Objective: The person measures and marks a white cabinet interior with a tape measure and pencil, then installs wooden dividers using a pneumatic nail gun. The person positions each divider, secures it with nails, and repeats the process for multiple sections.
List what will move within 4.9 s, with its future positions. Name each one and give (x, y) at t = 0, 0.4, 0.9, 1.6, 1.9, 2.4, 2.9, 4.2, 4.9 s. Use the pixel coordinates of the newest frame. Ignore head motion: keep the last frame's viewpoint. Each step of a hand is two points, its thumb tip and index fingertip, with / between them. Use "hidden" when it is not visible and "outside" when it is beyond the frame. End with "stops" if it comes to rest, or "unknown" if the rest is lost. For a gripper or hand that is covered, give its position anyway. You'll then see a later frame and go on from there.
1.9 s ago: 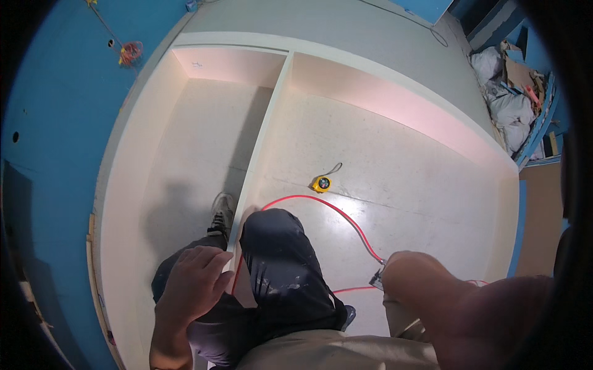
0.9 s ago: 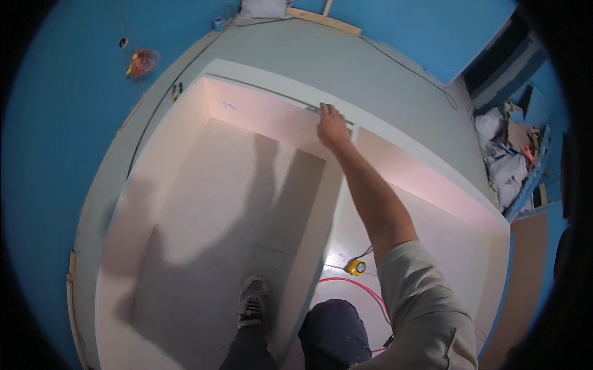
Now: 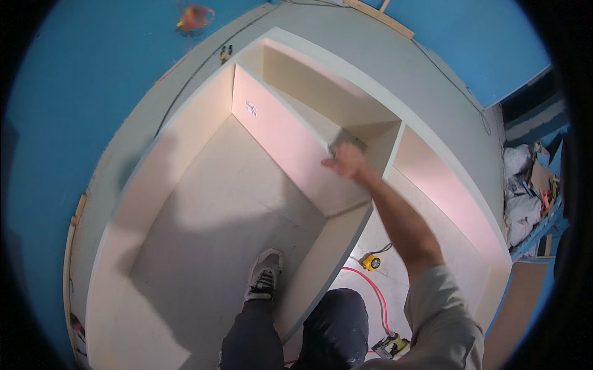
white wooden divider panel: (292, 148) (253, 202) (231, 219) (166, 289) (164, 290) (163, 302) (159, 303) (172, 320) (176, 304)
left hand: outside outside outside outside outside outside outside/(181, 368) outside/(222, 365) (250, 365)/(236, 361)
right hand: (325, 162)/(336, 159) (283, 233)/(293, 226) (261, 262)/(269, 254) (211, 341)/(211, 329) (205, 352)/(204, 338) (198, 351)/(195, 340) (202, 352)/(198, 335) (302, 266)/(308, 258) (283, 280)/(281, 272)

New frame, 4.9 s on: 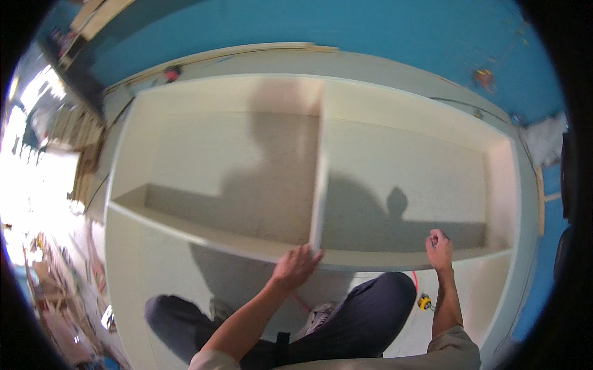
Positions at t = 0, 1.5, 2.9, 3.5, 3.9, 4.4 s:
white wooden divider panel: (134, 148) (144, 153) (177, 152) (176, 153) (174, 158) (182, 158)
left hand: (310, 265)/(319, 248) (130, 183)/(125, 176) (183, 187)/(181, 181) (183, 204)/(177, 194) (177, 211)/(172, 200) (175, 201)/(171, 191)
right hand: (426, 240)/(429, 235) (230, 248)/(239, 244) (232, 246)/(243, 239) (232, 247)/(242, 239) (235, 249)/(245, 242) (258, 326)/(278, 316)

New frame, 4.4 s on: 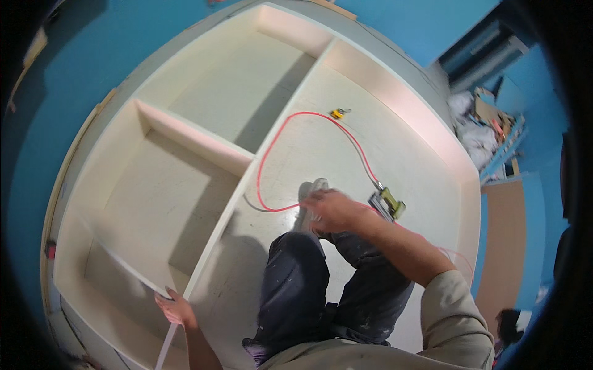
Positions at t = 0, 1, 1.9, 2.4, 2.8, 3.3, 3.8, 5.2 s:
white wooden divider panel: (125, 259) hidden (111, 252) stops
green pneumatic nail gun with red hose: (389, 203) (378, 206) (452, 177) (415, 87) (304, 159) (292, 157) (292, 155) (298, 155)
left hand: (165, 290)/(154, 293) (185, 256)/(162, 233) (210, 236)/(201, 231) (215, 150)/(211, 142) (226, 159)/(228, 158) (229, 160)/(230, 162) (230, 159)/(231, 160) (230, 155)/(231, 145)
right hand: (312, 226)/(304, 205) (379, 195)/(375, 198) (449, 173)/(446, 173) (423, 107)/(420, 94) (325, 160)/(307, 159) (315, 155)/(296, 156) (312, 157)/(292, 162) (320, 156)/(302, 156)

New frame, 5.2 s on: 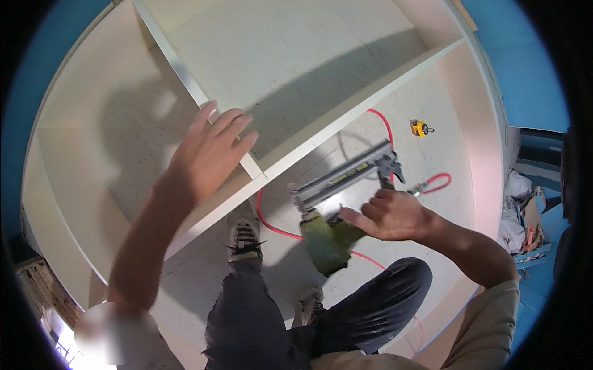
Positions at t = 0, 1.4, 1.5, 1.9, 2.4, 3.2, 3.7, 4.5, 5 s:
white wooden divider panel: (192, 85) (192, 85) (192, 85) (192, 85) (187, 67) (185, 65) (184, 60) (176, 59) (173, 57)
green pneumatic nail gun with red hose: (338, 211) hidden hidden outside outside outside stops
left hand: (232, 156)/(241, 138) (203, 287)/(206, 283) (175, 253)/(181, 252) (156, 50)/(134, 71) (159, 36)/(149, 43) (160, 35)/(149, 40) (160, 32)/(149, 37) (156, 32)/(145, 37) (155, 32)/(144, 36)

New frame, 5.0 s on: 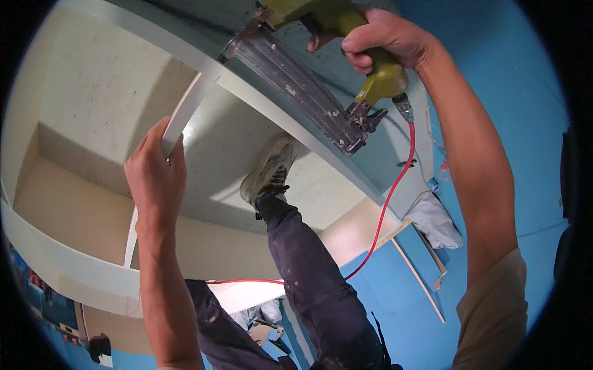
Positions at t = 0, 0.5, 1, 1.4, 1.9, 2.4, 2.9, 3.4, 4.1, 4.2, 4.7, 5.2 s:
white wooden divider panel: (170, 139) (174, 137) (173, 137) (176, 137) (118, 202) stops
green pneumatic nail gun with red hose: (313, 51) (315, 48) (313, 48) (316, 47) (412, 148) (384, 307) outside outside outside (159, 365) (126, 354) (118, 351)
left hand: (176, 143)/(170, 119) (176, 140)/(170, 116) (175, 144)/(171, 118) (178, 142)/(172, 118) (198, 170)/(166, 135) (154, 315)/(144, 306) (145, 356)/(142, 348) (83, 322)/(80, 315) unknown
right hand: (343, 48)/(317, 46) (347, 44)/(330, 44) (346, 46)/(318, 41) (351, 46)/(338, 46) (412, 159)/(415, 144) (379, 306)/(381, 304) outside outside outside (152, 368)/(155, 363) (113, 354)/(115, 355) (101, 349)/(97, 347)

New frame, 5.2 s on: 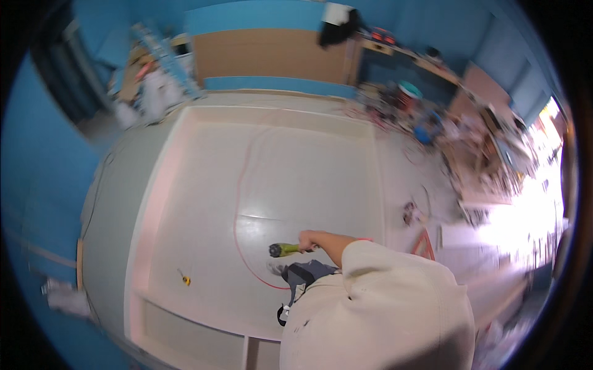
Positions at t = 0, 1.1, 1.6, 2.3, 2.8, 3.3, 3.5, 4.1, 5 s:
green pneumatic nail gun with red hose: (285, 249) (359, 286) (281, 262) (312, 292) (308, 291) (310, 293) (320, 298) (318, 306) (326, 306)
left hand: (278, 337)/(280, 338) (332, 191)/(329, 192) (385, 203)/(382, 203) (383, 247)/(381, 244) (384, 280)/(380, 276) (404, 300)/(400, 301) (414, 303)/(411, 305) (420, 284)/(411, 285) (415, 277)/(414, 280)
right hand: (306, 253)/(313, 250) (350, 283)/(348, 288) (285, 255)/(278, 258) (314, 288)/(303, 288) (312, 289)/(305, 290) (314, 291)/(305, 292) (323, 295)/(315, 296) (319, 303)/(310, 304) (327, 302)/(318, 304)

